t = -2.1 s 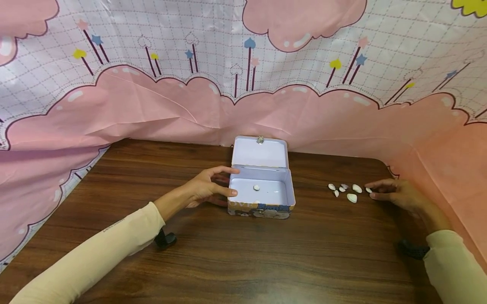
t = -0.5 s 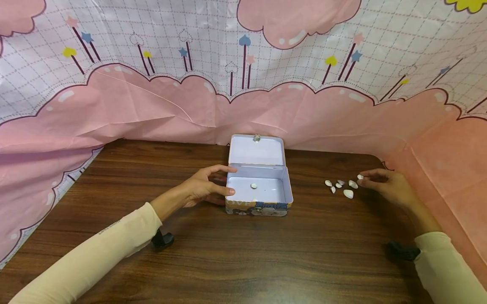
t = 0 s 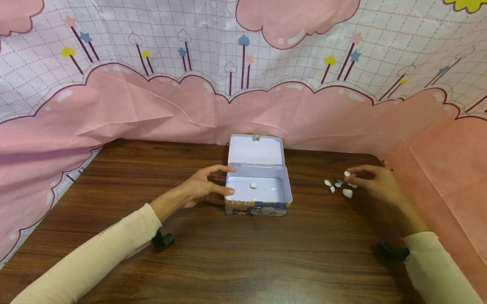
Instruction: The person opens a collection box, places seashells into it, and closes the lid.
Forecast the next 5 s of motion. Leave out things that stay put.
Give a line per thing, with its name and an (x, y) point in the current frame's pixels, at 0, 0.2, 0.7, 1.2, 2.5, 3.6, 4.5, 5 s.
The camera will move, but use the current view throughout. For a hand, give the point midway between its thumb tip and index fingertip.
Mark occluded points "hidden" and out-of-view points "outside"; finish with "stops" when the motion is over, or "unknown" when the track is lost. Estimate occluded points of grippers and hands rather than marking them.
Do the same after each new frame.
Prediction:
small white seashell: (347, 174) (341, 174) (323, 173) (312, 172) (286, 163) (266, 166) (261, 178) (261, 178)
right hand: (347, 174) (341, 174) (324, 174) (312, 173) (287, 165) (270, 167) (283, 168) (297, 165)

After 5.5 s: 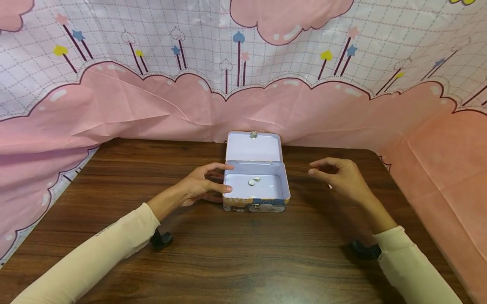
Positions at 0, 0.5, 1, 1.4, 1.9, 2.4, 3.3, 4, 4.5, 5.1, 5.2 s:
oval white seashell: (351, 182) (351, 182) (351, 182) (351, 182) (351, 182) (352, 179) (351, 174) (341, 169) (325, 165) (306, 164) (303, 163)
right hand: (312, 169) (331, 171) (348, 170) (353, 174) (351, 177) (352, 179) (351, 174) (341, 169) (326, 166) (307, 164) (304, 163)

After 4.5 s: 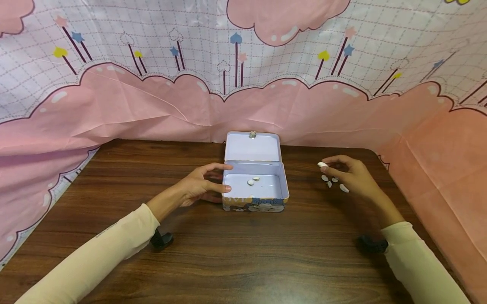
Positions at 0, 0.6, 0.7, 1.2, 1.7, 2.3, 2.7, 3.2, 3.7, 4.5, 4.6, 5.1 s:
oval white seashell: (323, 165) (303, 164) (301, 163) (286, 158) (272, 158) (258, 160) (252, 195) stops
right hand: (324, 165) (305, 164) (302, 163) (287, 160) (274, 159) (261, 161) (260, 164) (272, 164) (285, 165) (305, 168) (309, 168) (332, 171)

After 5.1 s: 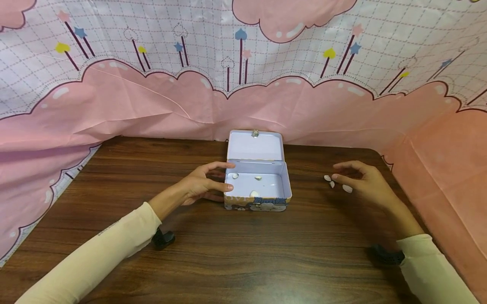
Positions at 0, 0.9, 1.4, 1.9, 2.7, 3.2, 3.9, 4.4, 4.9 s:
large white seashell: (347, 188) (347, 188) (348, 188) (350, 187) (342, 175) (330, 169) (310, 165) (295, 162) (280, 165)
right hand: (335, 171) (350, 186) (348, 187) (349, 186) (342, 174) (330, 168) (310, 165) (295, 162) (281, 165)

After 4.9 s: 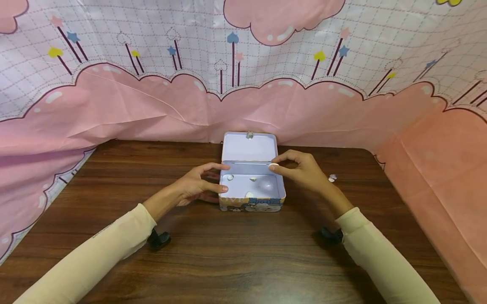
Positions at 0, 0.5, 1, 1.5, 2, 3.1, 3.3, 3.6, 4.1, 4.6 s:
large white seashell: (273, 165) (259, 169) (252, 176) (238, 186) stops
right hand: (275, 165) (259, 169) (253, 167) (263, 168) (280, 168) (321, 172) (327, 175) (329, 182) (327, 185) (326, 185)

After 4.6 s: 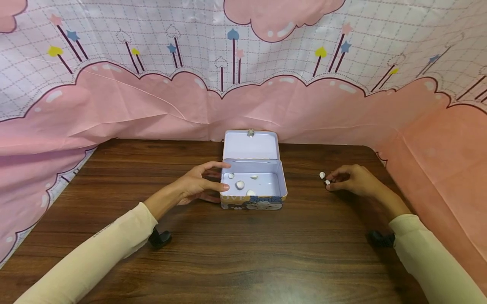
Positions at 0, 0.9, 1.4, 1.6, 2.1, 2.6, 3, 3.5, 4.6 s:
small pointed white seashell: (327, 182) (324, 173) (309, 169) (303, 167) (291, 163) (280, 157) (266, 159) (256, 162) (252, 180)
right hand: (328, 183) (325, 175) (310, 170) (303, 168) (292, 165) (281, 159) (268, 160) (258, 164) (275, 163)

